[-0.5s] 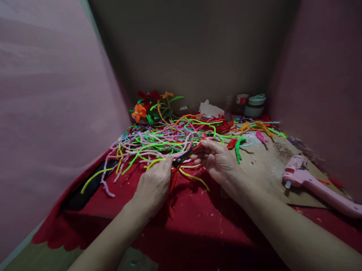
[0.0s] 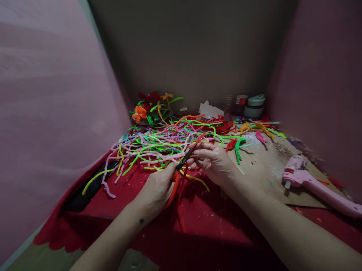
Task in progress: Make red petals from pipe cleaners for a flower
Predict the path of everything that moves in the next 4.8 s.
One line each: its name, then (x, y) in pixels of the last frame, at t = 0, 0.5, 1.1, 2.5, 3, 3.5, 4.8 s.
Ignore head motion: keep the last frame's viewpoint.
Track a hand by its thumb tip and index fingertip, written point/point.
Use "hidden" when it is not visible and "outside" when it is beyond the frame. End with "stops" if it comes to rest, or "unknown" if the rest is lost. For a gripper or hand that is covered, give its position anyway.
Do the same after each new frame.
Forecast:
scissors with red and yellow handles: (179, 167) (177, 167) (179, 167) (181, 165) (181, 165) (179, 155) (173, 162)
red pipe cleaner: (185, 172) (183, 173) (178, 181) (183, 183) (186, 186) (186, 191) (181, 176)
left hand: (178, 176)/(184, 169) (173, 178)/(181, 167) (174, 177)/(180, 164) (172, 176)/(177, 167) (172, 175)/(177, 170) (194, 167)/(189, 157) (173, 174)/(178, 158)
right hand: (193, 153)/(194, 148) (191, 153)/(192, 154) (188, 156)/(189, 157) (191, 160)/(193, 159) (192, 162)/(193, 161) (190, 157)/(194, 158) (191, 153)/(192, 153)

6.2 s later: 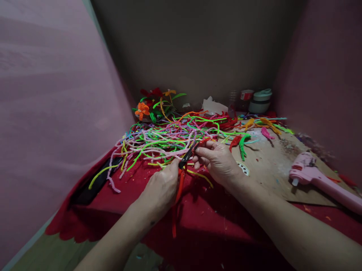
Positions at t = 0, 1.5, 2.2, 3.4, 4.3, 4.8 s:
scissors with red and yellow handles: (182, 164) (176, 147) (181, 146) (175, 157) (178, 159) (180, 160)
red pipe cleaner: (183, 175) (186, 192) (174, 195) (177, 172) (182, 162) (182, 164)
left hand: (176, 175)/(183, 163) (191, 160)/(186, 152) (195, 163)/(192, 155) (167, 166)/(175, 150) (170, 169)/(178, 156) (170, 169)/(179, 156)

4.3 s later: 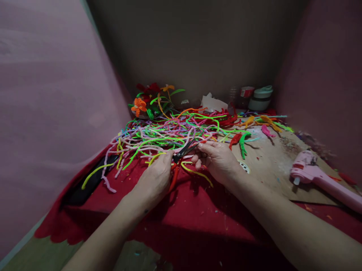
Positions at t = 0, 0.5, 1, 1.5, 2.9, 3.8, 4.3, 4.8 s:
scissors with red and yellow handles: (176, 157) (178, 158) (174, 155) (148, 144) (148, 148) stops
red pipe cleaner: (181, 161) (181, 163) (182, 188) (193, 188) (201, 135) (180, 141) (180, 144) (195, 132)
left hand: (168, 167)/(176, 155) (168, 168)/(178, 154) (169, 166)/(176, 153) (148, 153)/(147, 144) (203, 131)/(204, 138) (178, 124)/(179, 125) (184, 125)/(184, 126) (191, 128)/(197, 132)
right hand: (196, 146)/(193, 150) (197, 146)/(195, 150) (198, 144)/(197, 148) (205, 139)/(203, 143) (205, 133)/(204, 138) (190, 146)/(188, 146) (180, 163)/(185, 167) (195, 144)/(194, 148)

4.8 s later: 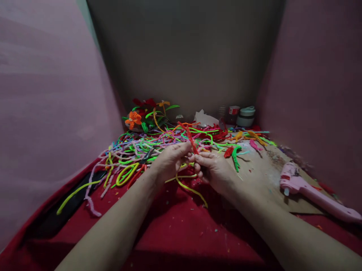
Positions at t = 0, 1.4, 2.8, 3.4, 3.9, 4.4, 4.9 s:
red pipe cleaner: (193, 145) (183, 142) (185, 149) (187, 146) (189, 148) (197, 150) (195, 150)
left hand: (190, 141)/(194, 145) (196, 150)/(193, 156) (186, 140)/(183, 145) (196, 154)/(192, 154) (198, 154)/(194, 156) (197, 156)/(197, 156) (193, 162)/(191, 166)
right hand: (193, 157)/(193, 161) (190, 161)/(190, 166) (190, 164)/(192, 167) (193, 163)/(193, 164) (195, 164)/(191, 164) (198, 160)/(196, 161) (197, 166)/(199, 172)

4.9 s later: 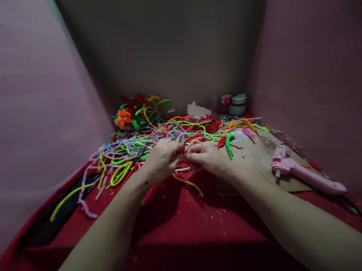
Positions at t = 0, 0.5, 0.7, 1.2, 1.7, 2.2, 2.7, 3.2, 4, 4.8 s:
red pipe cleaner: (186, 143) (186, 140) (186, 140) (178, 138) (178, 142) (176, 141) (176, 142) (181, 152) (187, 141) (191, 140)
left hand: (185, 155)/(183, 159) (185, 147)/(184, 142) (185, 147)/(187, 148) (182, 146)/(175, 152) (183, 146)/(176, 154) (181, 144)/(174, 153) (178, 144)/(173, 153) (182, 147)/(178, 154) (188, 150)/(187, 152) (192, 153)/(189, 153)
right hand: (189, 159)/(191, 165) (188, 146)/(187, 155) (185, 148)/(188, 158) (183, 151)/(186, 159) (185, 155)/(187, 159) (185, 154)/(186, 156) (191, 143)/(184, 143) (184, 152)/(188, 164) (189, 144)/(189, 147) (194, 142)/(194, 145)

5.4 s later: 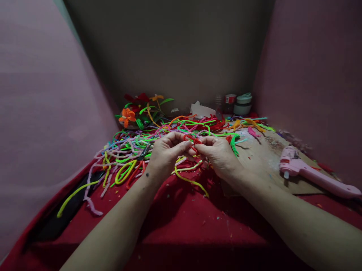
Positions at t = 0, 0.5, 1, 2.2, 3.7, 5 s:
left hand: (194, 143)/(189, 142) (197, 146)/(191, 146) (196, 151)/(194, 150) (199, 151)/(197, 146) (188, 149)/(186, 150) (194, 150)/(196, 146)

